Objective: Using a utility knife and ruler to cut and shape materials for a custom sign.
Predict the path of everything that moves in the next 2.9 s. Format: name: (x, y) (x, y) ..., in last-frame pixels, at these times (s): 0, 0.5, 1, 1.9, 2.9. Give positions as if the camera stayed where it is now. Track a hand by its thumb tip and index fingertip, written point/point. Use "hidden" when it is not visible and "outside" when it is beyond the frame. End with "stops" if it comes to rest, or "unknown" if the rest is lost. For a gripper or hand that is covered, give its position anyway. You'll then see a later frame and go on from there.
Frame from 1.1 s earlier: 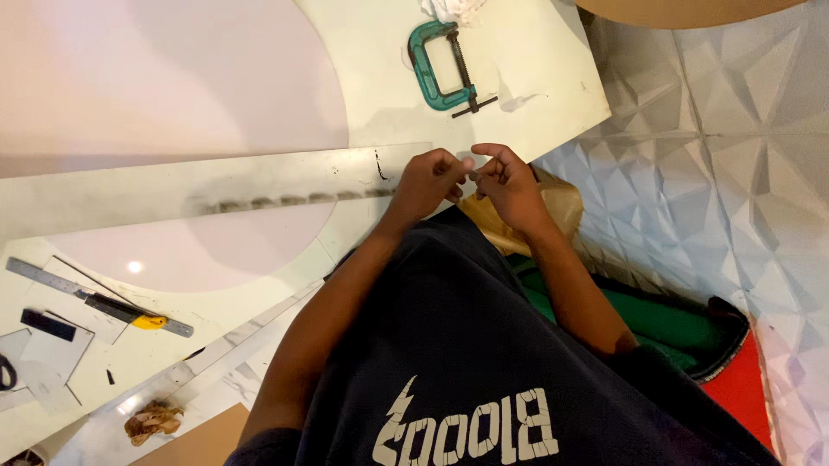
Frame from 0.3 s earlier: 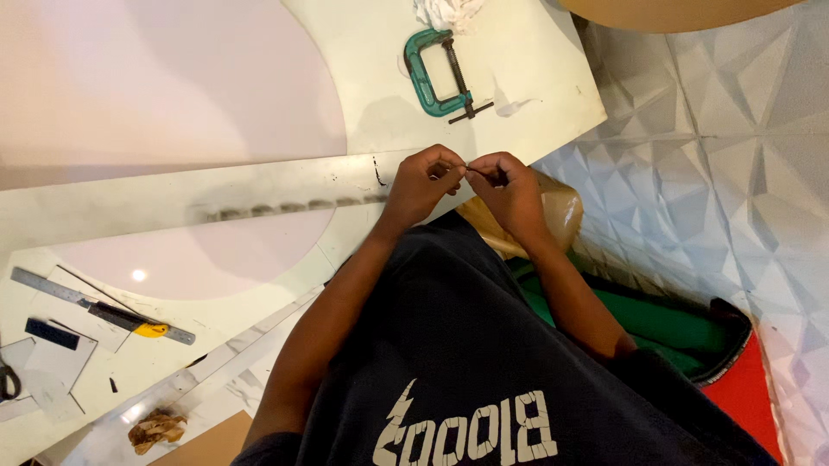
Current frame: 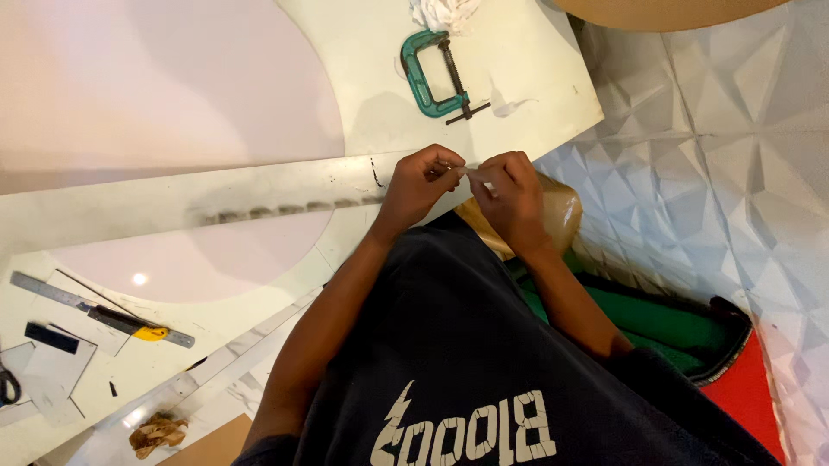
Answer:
small thin whitish strip: (469, 171) (473, 170) (468, 173) (454, 183) (447, 179)
left hand: (461, 169)/(462, 164) (464, 173)/(464, 166) (464, 171)/(467, 165) (431, 178)/(437, 179) (406, 172)/(411, 174)
right hand: (473, 168)/(472, 174) (479, 167)/(483, 182) (477, 169)/(473, 173) (457, 180)/(459, 181) (450, 179)/(453, 182)

